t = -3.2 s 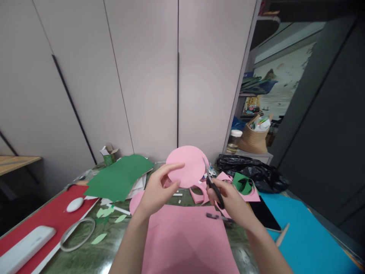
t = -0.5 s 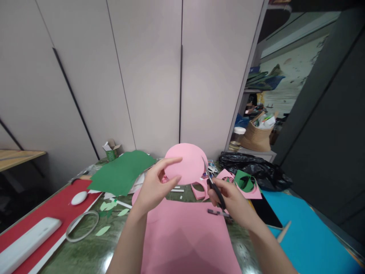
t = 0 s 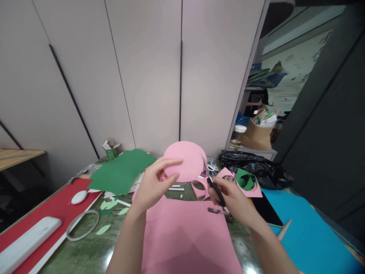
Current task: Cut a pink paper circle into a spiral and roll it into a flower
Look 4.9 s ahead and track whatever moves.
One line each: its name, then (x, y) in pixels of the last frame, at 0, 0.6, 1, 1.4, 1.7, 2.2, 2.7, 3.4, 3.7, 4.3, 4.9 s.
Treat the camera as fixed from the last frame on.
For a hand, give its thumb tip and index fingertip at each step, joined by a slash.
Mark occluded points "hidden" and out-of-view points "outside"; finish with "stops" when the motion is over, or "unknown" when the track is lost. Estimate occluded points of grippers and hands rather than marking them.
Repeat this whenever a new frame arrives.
left hand: (178, 172)/(181, 161) (179, 170)/(180, 158) (185, 172)/(185, 157) (183, 172)/(183, 157) (181, 171)/(183, 159) (180, 168)/(181, 157) (186, 173)/(185, 156) (183, 174)/(183, 157) (180, 172)/(182, 161) (189, 173)/(186, 155) (188, 175)/(187, 157)

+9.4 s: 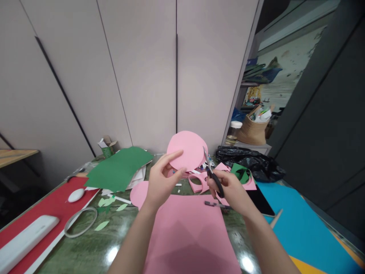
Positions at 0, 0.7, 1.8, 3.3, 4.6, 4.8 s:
left hand: (185, 168)/(182, 152) (185, 171)/(185, 154) (183, 167)/(180, 152) (180, 166)/(181, 156) stops

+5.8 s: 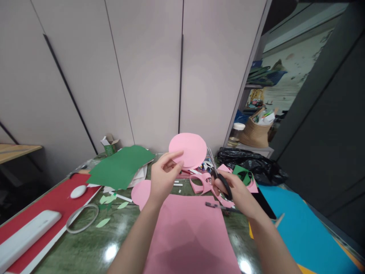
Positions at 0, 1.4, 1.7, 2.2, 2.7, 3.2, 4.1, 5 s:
right hand: (212, 178)/(216, 187) (212, 180)/(215, 190) (212, 180)/(219, 192) (214, 184)/(221, 192) (213, 185)/(221, 194) (212, 183)/(221, 190) stops

